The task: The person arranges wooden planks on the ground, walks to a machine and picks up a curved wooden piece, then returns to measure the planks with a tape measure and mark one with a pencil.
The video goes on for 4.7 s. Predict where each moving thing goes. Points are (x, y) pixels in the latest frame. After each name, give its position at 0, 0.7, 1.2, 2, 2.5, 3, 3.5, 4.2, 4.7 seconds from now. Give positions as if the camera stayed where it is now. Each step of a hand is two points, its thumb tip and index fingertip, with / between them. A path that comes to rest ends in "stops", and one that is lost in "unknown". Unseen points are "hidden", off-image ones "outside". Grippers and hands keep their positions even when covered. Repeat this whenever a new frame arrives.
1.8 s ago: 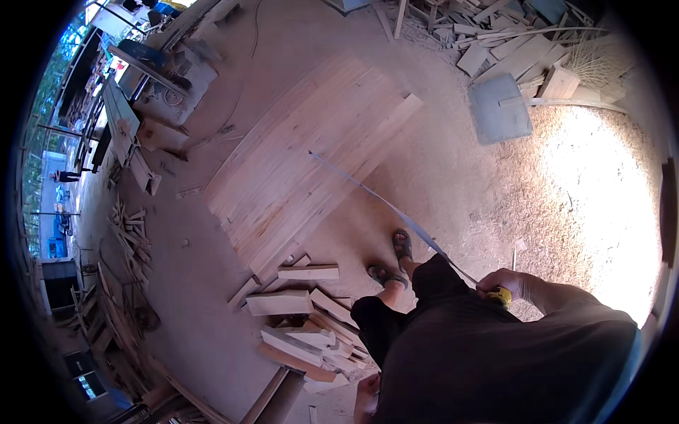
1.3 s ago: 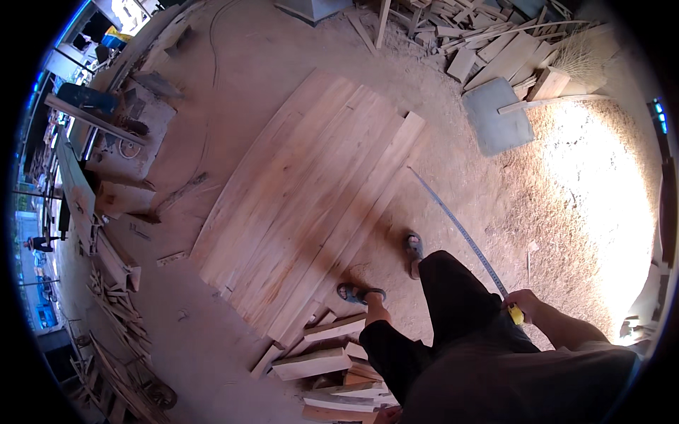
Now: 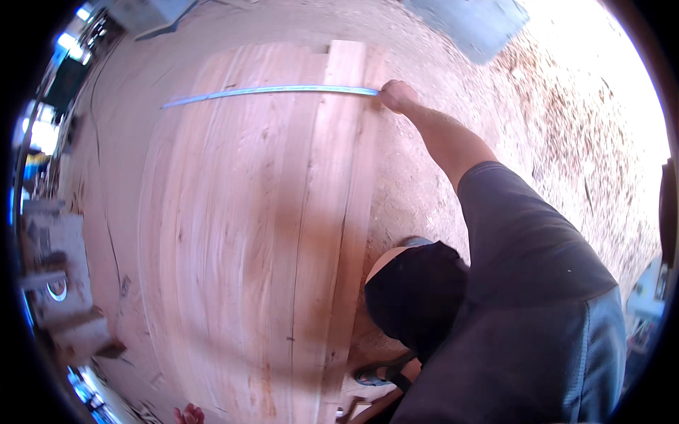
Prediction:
yellow tape measure: (384, 95) (391, 102) (395, 101) (285, 332) (329, 405) outside outside outside outside
left hand: (188, 418)/(179, 407) (363, 310)/(338, 289) (360, 311)/(338, 290) (251, 328)/(263, 324) (311, 406)/(317, 403) outside outside outside outside
right hand: (381, 95)/(384, 95) (387, 107)/(390, 102) (392, 104)/(393, 102) (267, 327)/(270, 331) (316, 354)/(318, 352) (313, 344)/(316, 346) (314, 341)/(317, 344) stops

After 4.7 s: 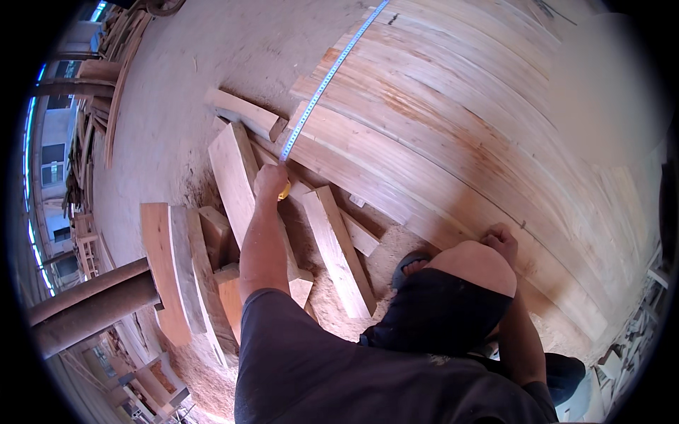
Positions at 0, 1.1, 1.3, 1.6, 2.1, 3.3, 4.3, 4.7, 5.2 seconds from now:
yellow tape measure: (283, 190) (375, 185) hidden hidden hidden hidden (520, 340) (548, 326) (541, 325)
left hand: (282, 162)/(274, 173) (388, 155)/(386, 169) (428, 238)/(421, 249) (433, 269)/(424, 278) (420, 238)/(414, 249) (587, 342)/(588, 337) (566, 183)/(553, 167) (446, 233)/(451, 214) (448, 227)/(458, 213)
right hand: (491, 235)/(488, 233) (597, 285)/(598, 274) (559, 315)/(563, 303) (554, 298)/(555, 280) (544, 331)/(544, 318) (577, 353)/(581, 329) (522, 340)/(516, 343) (556, 315)/(548, 317) (549, 311)/(542, 315)

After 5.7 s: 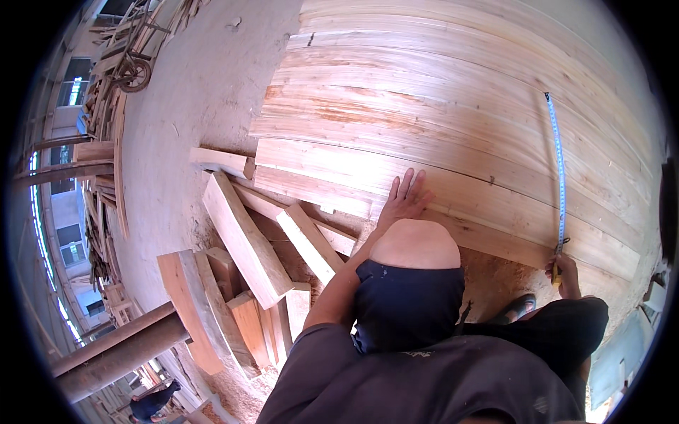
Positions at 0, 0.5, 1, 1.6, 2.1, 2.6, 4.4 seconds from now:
yellow tape measure: (556, 273) (555, 270) (555, 286) (554, 279) (556, 290) (582, 246) (562, 266)
narrow wooden plank: (456, 230) (456, 230) (456, 230) (456, 230) (494, 236) (517, 157) (461, 146)
wide pale wooden plank: (462, 198) (462, 198) (462, 198) (462, 198) (462, 198) (462, 198) (450, 189)
left hand: (424, 211)/(431, 193) (409, 217)/(419, 193) (402, 225)/(410, 201) (383, 210)/(398, 191) (365, 204)/(382, 193) (404, 143)/(414, 114) (385, 174)/(386, 183)
right hand: (559, 255)/(553, 261) (561, 256)/(556, 263) (568, 284)/(565, 279) (566, 278)/(564, 272) (570, 288)/(568, 284) (595, 242)/(590, 237) (574, 246)/(563, 249)

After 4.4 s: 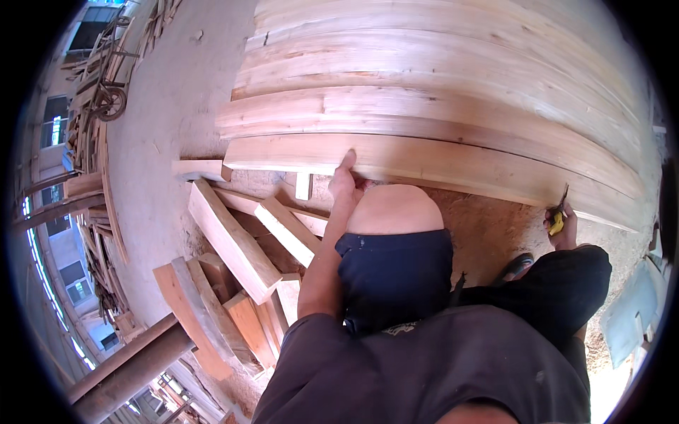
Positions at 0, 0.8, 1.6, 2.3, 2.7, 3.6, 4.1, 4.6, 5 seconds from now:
yellow tape measure: (556, 223) (544, 225) (544, 218) (552, 214) (557, 211) (558, 208) stops
narrow wooden plank: (424, 109) (424, 109) (486, 134) (470, 179) (466, 183) (439, 189) (437, 184) (445, 183) (448, 168)
wide pale wooden plank: (430, 162) (475, 174) (421, 160) stops
left hand: (354, 153)/(357, 162) (409, 208)/(380, 177) (387, 129)/(399, 94) (343, 197)/(351, 164) (357, 193)/(363, 164) (384, 182)/(385, 168) (392, 181)/(391, 169) (381, 191)/(382, 167) (365, 178)/(376, 157)
right hand: (566, 201)/(554, 205) (544, 202)/(539, 207) (545, 194)/(540, 197) (558, 182)/(547, 191) (564, 179)/(557, 191) (565, 174)/(555, 189) (564, 175)/(556, 187) (567, 181)/(558, 191) (569, 175)/(558, 183)

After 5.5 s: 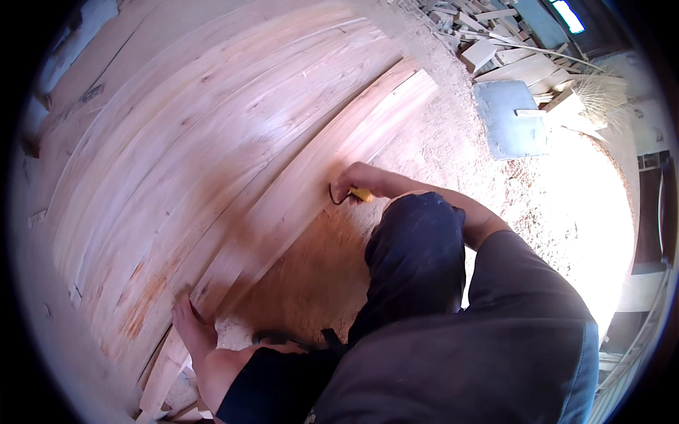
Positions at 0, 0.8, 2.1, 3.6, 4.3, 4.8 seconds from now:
yellow tape measure: (361, 194) hidden hidden (360, 180) (335, 202) (383, 204)
narrow wooden plank: (281, 207) (231, 262) (112, 346) (67, 306) stops
wide pale wooden plank: (302, 219) (302, 219) (302, 219) (238, 259) (308, 180) (308, 180)
left hand: (208, 318)/(185, 295) (217, 345)/(187, 336) outside (194, 336)/(195, 330) (239, 194)/(238, 197) (309, 163)/(303, 153)
right hand: (335, 185)/(337, 190) (326, 164)/(300, 146) (66, 256)/(37, 259) (351, 171)/(348, 175) (311, 208)/(274, 173) (386, 223)/(382, 223)

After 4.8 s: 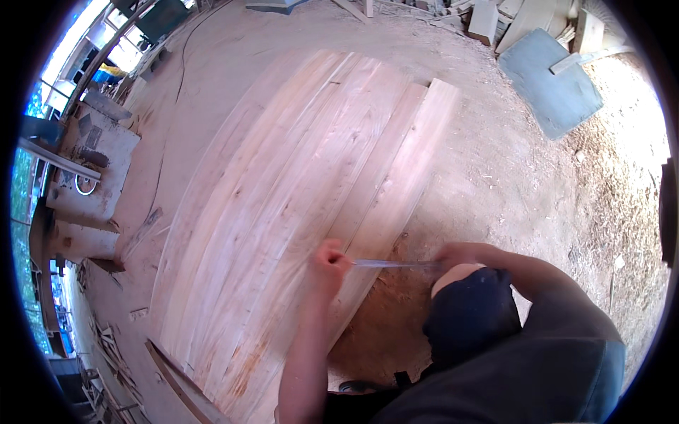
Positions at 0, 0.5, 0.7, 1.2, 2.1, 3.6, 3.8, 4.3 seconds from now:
yellow tape measure: (437, 265) (508, 271) (475, 195) (457, 134) (463, 127) (302, 322) (279, 367) outside
left hand: (351, 255)/(344, 246) (331, 224)/(309, 213) (379, 254)/(345, 227) (380, 265)/(344, 231) (371, 273)/(338, 234) (260, 297)/(275, 299) (262, 361)/(270, 360) (268, 420)/(274, 421)
right hand: (449, 276)/(446, 274) (506, 271)/(505, 275) (469, 185)/(466, 189) (446, 121)/(448, 126) (463, 122)/(464, 123) (278, 312)/(278, 314) (295, 360)/(299, 366) (344, 345)/(347, 347)

